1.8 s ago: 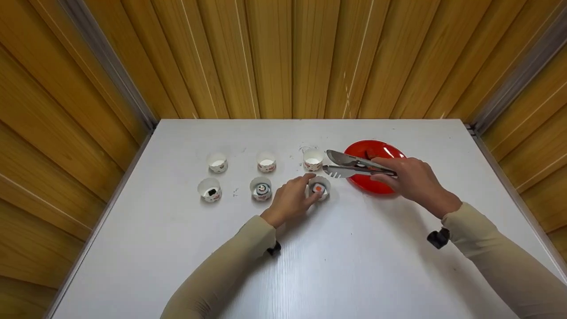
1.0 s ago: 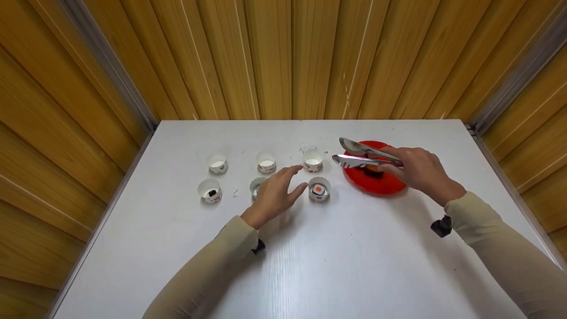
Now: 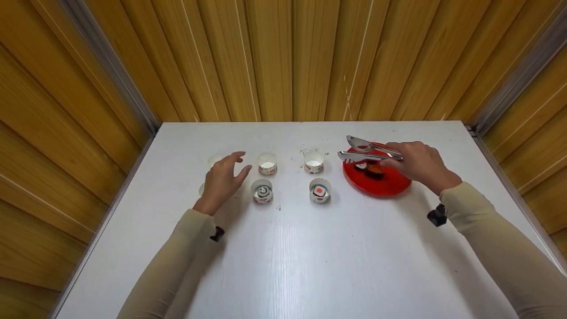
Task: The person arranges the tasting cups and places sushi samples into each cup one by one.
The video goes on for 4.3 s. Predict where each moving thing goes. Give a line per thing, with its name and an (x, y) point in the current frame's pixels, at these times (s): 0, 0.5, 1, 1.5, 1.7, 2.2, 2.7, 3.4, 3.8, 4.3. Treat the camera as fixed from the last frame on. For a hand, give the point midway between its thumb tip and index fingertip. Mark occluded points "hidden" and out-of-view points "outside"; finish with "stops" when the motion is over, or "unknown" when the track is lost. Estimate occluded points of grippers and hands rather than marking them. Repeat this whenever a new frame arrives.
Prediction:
metal serving tongs: (372, 152) (374, 153) (374, 155) (375, 156) (375, 156) (375, 155) (374, 155) (374, 155) (375, 149) (367, 142)
white rice sushi roll: (361, 166) (361, 166) (361, 166) (361, 166) (361, 166) (361, 166) (360, 164) (359, 163) (359, 158) (349, 150)
left hand: (253, 162) (230, 158) (224, 160) (220, 164) stops

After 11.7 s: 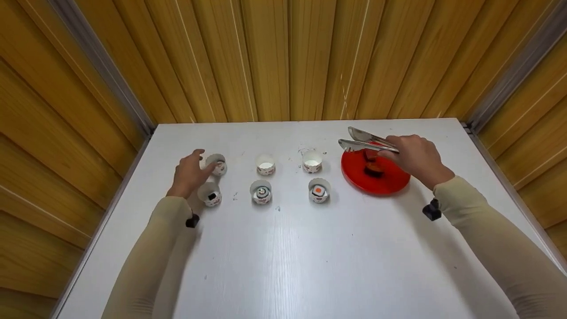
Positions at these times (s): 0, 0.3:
left hand: (215, 159) (228, 154)

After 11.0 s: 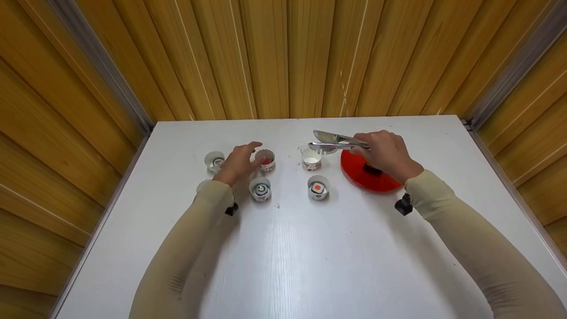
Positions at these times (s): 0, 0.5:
metal serving tongs: (341, 143) (357, 147)
left hand: (269, 155) (281, 149)
right hand: (357, 150) (375, 154)

